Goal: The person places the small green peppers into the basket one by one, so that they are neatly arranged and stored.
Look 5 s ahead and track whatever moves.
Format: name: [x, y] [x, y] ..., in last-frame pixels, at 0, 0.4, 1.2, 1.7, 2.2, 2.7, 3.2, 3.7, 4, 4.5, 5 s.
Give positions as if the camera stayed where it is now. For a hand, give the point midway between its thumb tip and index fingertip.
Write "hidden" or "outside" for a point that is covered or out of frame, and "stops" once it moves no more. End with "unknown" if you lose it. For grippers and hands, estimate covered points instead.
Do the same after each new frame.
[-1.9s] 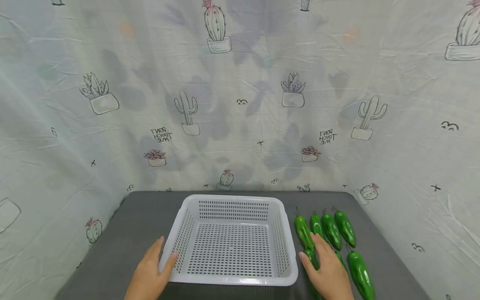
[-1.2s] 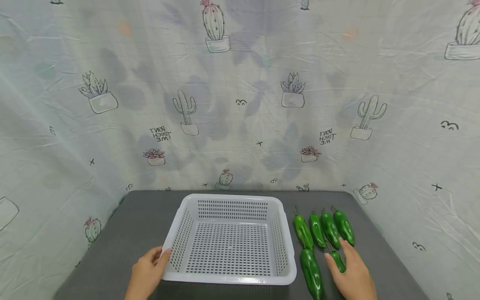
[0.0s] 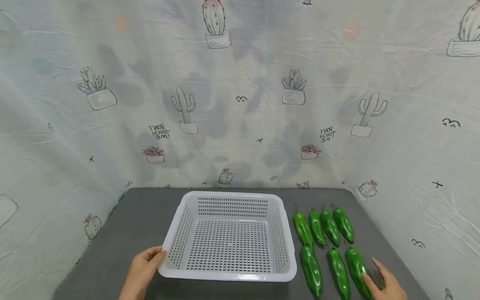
green pepper: [358, 270] [358, 270] [358, 270] [357, 270] [357, 270] [359, 270] [361, 267] [356, 252] [350, 239] [328, 222] [307, 206]
left hand: [161, 252] [161, 251] [165, 246] stops
right hand: [368, 270] [361, 267] [350, 264] [346, 265] [346, 266] [350, 264] [351, 259] [347, 243] [342, 230] [320, 214] [299, 199]

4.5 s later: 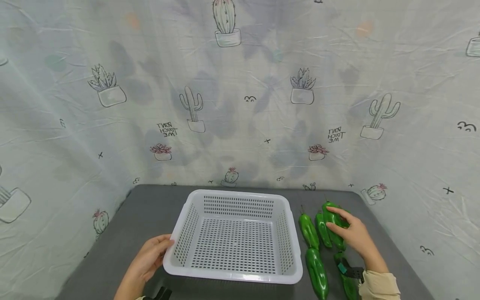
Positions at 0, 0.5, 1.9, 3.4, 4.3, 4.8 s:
green pepper: [335, 224] [313, 207] [248, 201] [204, 229] [198, 242] [197, 243]
right hand: [327, 216] [306, 201] [239, 194] [194, 223] [191, 238] [191, 239]

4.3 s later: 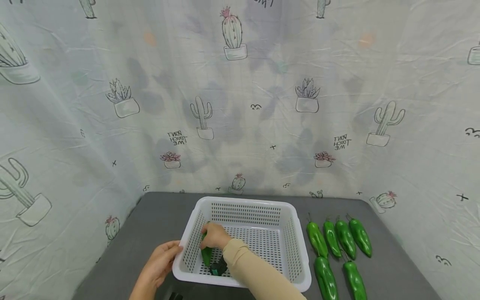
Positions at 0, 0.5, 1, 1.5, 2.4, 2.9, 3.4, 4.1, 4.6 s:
right hand: [199, 243] [199, 245] [198, 242] [210, 227] [253, 200] [277, 195] [300, 202] [335, 233] [350, 255]

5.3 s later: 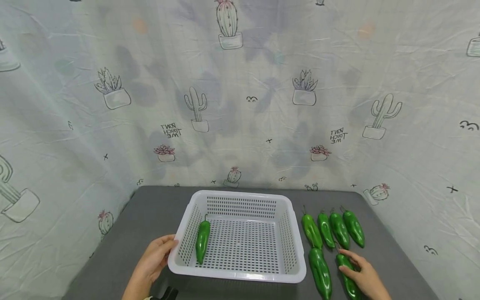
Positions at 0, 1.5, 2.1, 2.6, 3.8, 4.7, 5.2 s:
green pepper: [349, 276] [350, 277] [346, 268] [332, 252] [303, 221] [273, 212] [255, 217]
right hand: [338, 260] [336, 260] [335, 249] [323, 237] [294, 212] [263, 203] [244, 205]

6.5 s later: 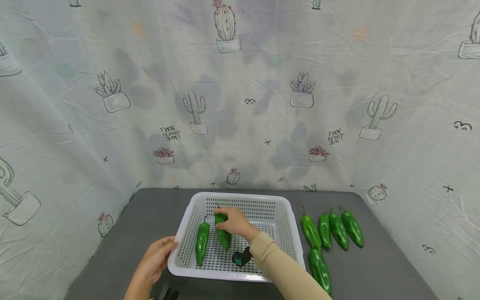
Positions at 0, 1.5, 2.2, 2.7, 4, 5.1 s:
green pepper: [223, 230] [217, 242] stops
right hand: [211, 221] [206, 237] [204, 237] [211, 227] [267, 197] [319, 240]

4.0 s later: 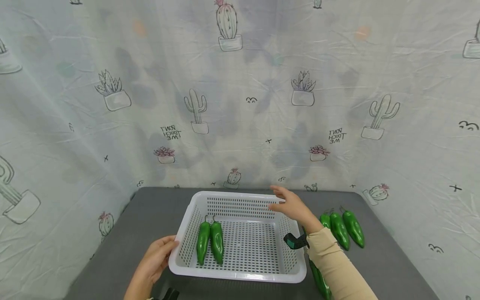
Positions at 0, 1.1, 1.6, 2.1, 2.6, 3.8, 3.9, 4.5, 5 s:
green pepper: [319, 277] [319, 277] [319, 277] [319, 273] [319, 273] [321, 269] [320, 267] [322, 251] [318, 239]
right hand: [268, 197] [320, 241] [315, 260] [310, 265] [309, 268] [311, 261] [311, 259] [312, 242] [309, 230]

